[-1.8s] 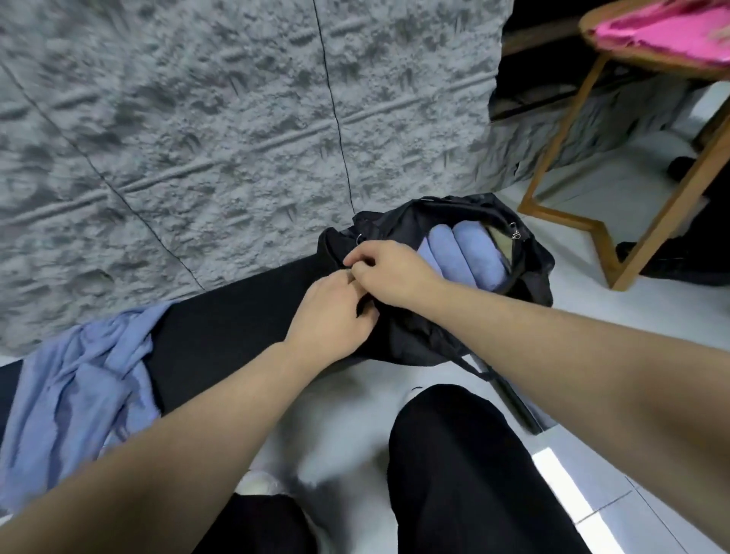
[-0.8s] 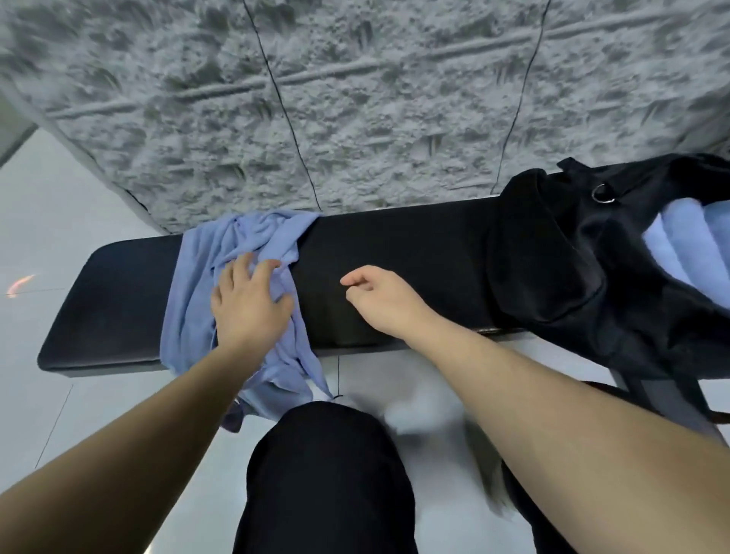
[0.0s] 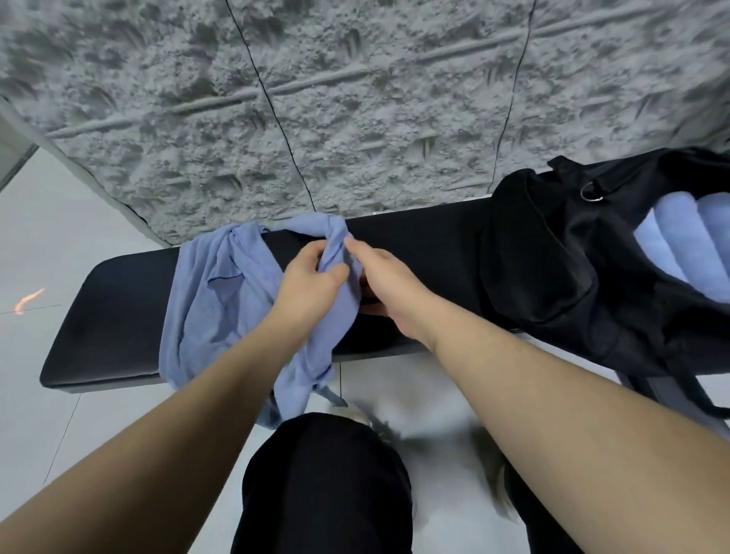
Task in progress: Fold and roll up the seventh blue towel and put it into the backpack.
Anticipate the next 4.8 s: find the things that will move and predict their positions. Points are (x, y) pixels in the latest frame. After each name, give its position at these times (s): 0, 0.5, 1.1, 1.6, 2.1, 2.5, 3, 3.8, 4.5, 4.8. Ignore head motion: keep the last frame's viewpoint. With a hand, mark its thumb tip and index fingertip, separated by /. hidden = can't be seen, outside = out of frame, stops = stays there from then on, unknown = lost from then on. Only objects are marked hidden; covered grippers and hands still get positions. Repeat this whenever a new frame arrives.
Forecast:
blue towel: (325, 306) (418, 299) (427, 297) (415, 289) (411, 276) (415, 277) (417, 277) (421, 274) (401, 275) (403, 280)
left hand: (343, 266)/(345, 254) (422, 244)/(431, 240) (424, 228)/(422, 246) (399, 220)/(403, 233) (408, 205)/(389, 223) (405, 206)/(415, 221) (424, 212)/(423, 227) (393, 259)/(384, 266) (334, 244)/(329, 231) (324, 241)/(324, 248)
right hand: (344, 242)/(339, 262) (411, 228)/(406, 232) (430, 233)/(429, 242) (407, 221)/(397, 233) (420, 236)/(418, 244) (397, 221)/(406, 241) (415, 213)/(407, 221) (465, 202)/(447, 214) (460, 227)/(455, 208) (439, 244)/(432, 248)

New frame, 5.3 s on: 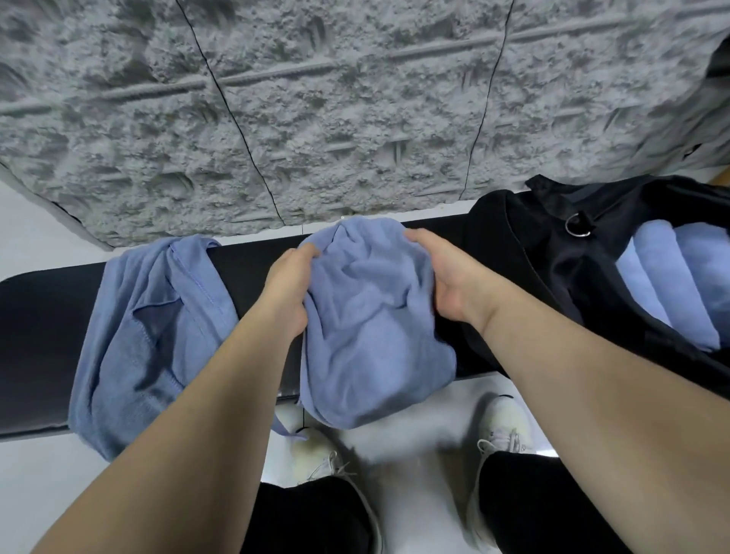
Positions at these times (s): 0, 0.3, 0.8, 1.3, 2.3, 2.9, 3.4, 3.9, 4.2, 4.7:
blue towel: (371, 322) (369, 304) (362, 319) (359, 324) (352, 320) (353, 312) (356, 322) (367, 324) (382, 332) (388, 341)
left hand: (320, 254)/(326, 259) (297, 210)/(299, 221) (290, 245)/(270, 228) (317, 327)/(321, 322) (286, 318)/(286, 292) (323, 409)/(328, 384) (361, 423)/(335, 390) (336, 377)/(340, 382) (328, 372)/(351, 380) (382, 420)/(344, 434)
right hand: (396, 243)/(384, 258) (418, 220)/(412, 212) (406, 237)/(420, 212) (408, 341)/(396, 340) (422, 301)/(419, 276) (420, 393)/(409, 367) (411, 362)/(421, 361) (425, 354)/(405, 347) (397, 439)/(405, 355) (438, 423)/(450, 416)

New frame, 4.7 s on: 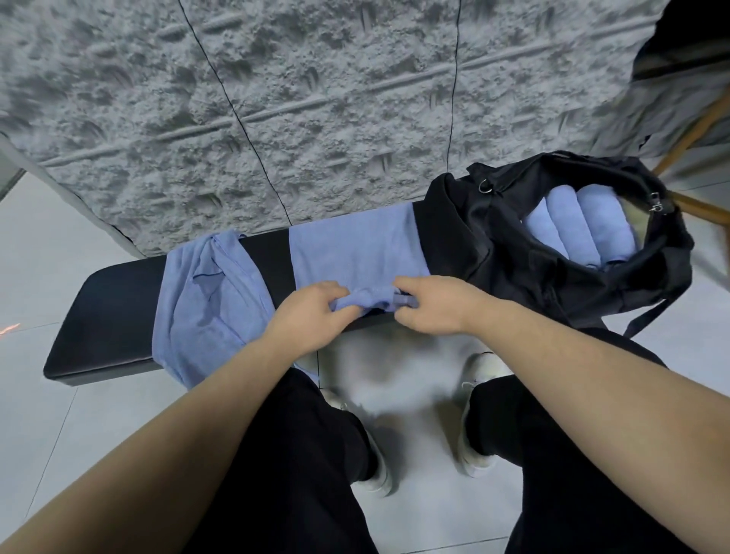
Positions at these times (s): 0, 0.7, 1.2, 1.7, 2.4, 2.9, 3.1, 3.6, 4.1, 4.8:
blue towel: (358, 258) (361, 269) (359, 263) (362, 264) (366, 260) (363, 264) (364, 262) (365, 262) (366, 269) (378, 282)
left hand: (355, 301)/(335, 319) (360, 314)/(338, 308) (314, 314)/(314, 315) (310, 316)/(327, 310) (328, 312)/(328, 306) (354, 322)/(339, 318) (321, 318)/(326, 312) (355, 318)/(340, 314) (336, 336)/(337, 325) (355, 302)/(340, 306)
right hand: (395, 311)/(403, 307) (450, 283)/(439, 286) (447, 305)/(469, 311) (441, 297)/(419, 289) (444, 300)/(431, 298) (439, 306)/(448, 308) (438, 305)/(429, 306) (428, 319)/(439, 311) (422, 313)/(424, 313) (416, 278)/(434, 289)

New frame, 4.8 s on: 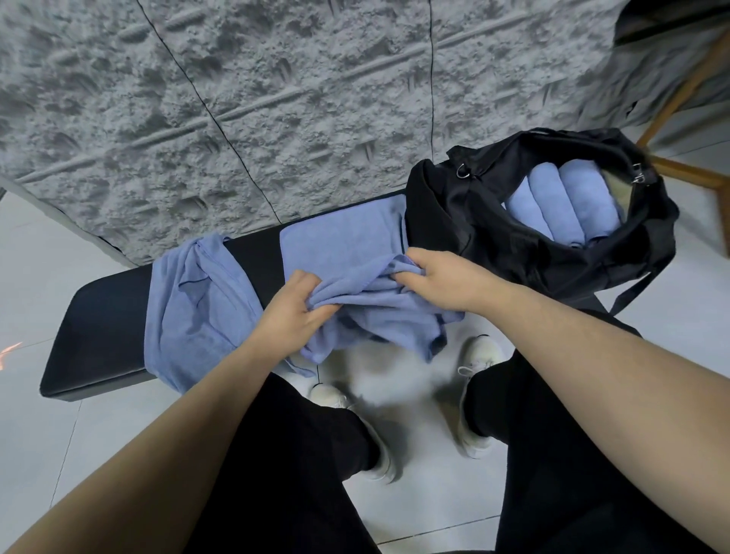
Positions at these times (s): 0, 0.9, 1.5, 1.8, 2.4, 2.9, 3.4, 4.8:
left hand: (337, 300)/(324, 304) (326, 280)/(332, 281) (312, 281)/(294, 253) (311, 277)/(306, 262) (283, 227)/(271, 247) (286, 214)/(285, 228) (288, 230)/(290, 231) (358, 215)/(360, 199)
right hand: (398, 271)/(417, 281) (411, 238)/(425, 249) (402, 244)/(403, 249) (395, 242)/(398, 234) (387, 197)/(381, 196) (394, 195)/(380, 193) (385, 203)/(382, 201) (362, 212)/(361, 194)

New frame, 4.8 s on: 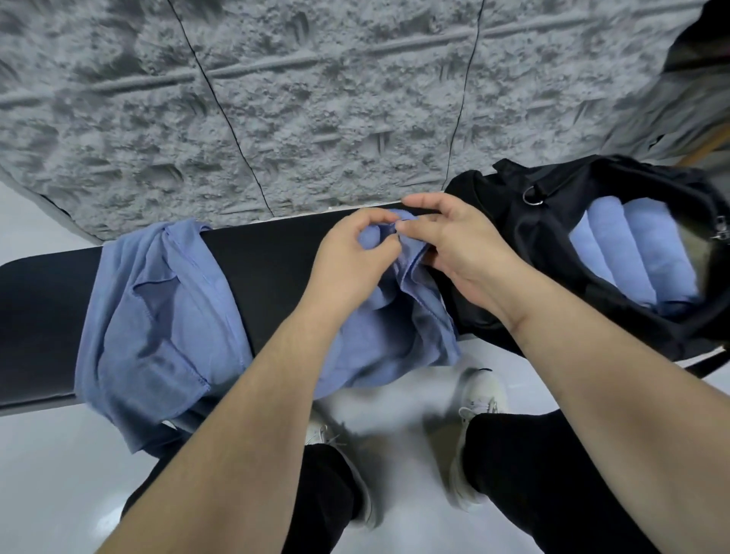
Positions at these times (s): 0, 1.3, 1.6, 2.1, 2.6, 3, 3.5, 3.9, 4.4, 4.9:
blue towel: (388, 314) (383, 311) (375, 312) (367, 307) (334, 285) (300, 170) (292, 137) (316, 241) (316, 297) (323, 320)
left hand: (394, 235)/(403, 217) (386, 211)/(378, 222) (309, 236)/(325, 221) (216, 226)/(213, 182) (140, 158)/(112, 166) (88, 9)/(76, 12) (119, 106)/(106, 99) (188, 256)/(181, 264) (178, 335)/(182, 343) (194, 332)/(199, 340)
right hand: (397, 230)/(399, 207) (397, 230)/(388, 221) (444, 219)/(442, 216) (504, 184)/(496, 182) (492, 127)/(500, 125) (474, 27)/(491, 17) (451, 71)/(454, 66) (444, 215)/(442, 220) (446, 299)/(453, 305) (453, 311)/(448, 318)

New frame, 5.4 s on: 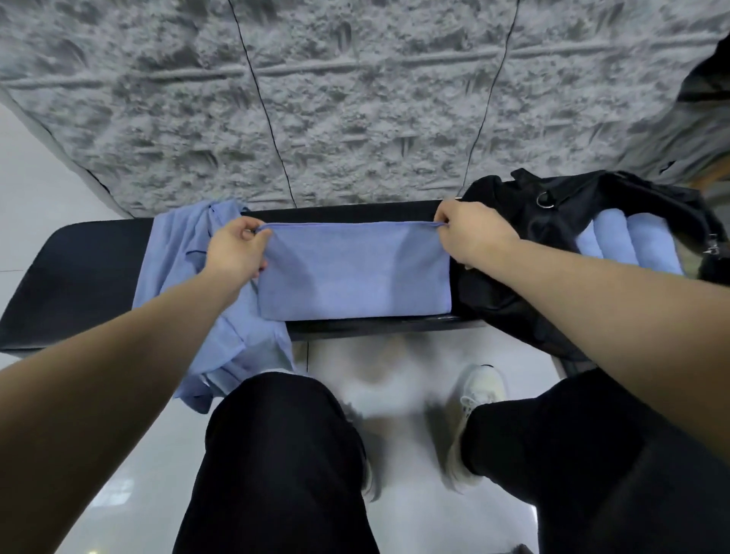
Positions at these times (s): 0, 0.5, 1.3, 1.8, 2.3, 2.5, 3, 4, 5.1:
blue towel: (356, 270) (355, 267) (353, 282) (355, 271) (368, 256) (369, 261) (368, 257) (368, 249) (374, 248)
left hand: (267, 226)/(266, 228) (281, 233)/(276, 233) (297, 241)/(294, 239) (320, 207)/(318, 202) (366, 185)/(374, 176) (363, 202)/(367, 193) (340, 264)/(326, 248) (373, 307)/(376, 298) (359, 305)/(374, 302)
right hand: (456, 224)/(442, 228) (433, 232)/(423, 215) (403, 276)/(411, 272) (399, 274)/(407, 269) (395, 272)/(407, 277) (394, 273)/(406, 277) (409, 293)/(422, 251) (397, 308)/(385, 297) (410, 307)/(401, 313)

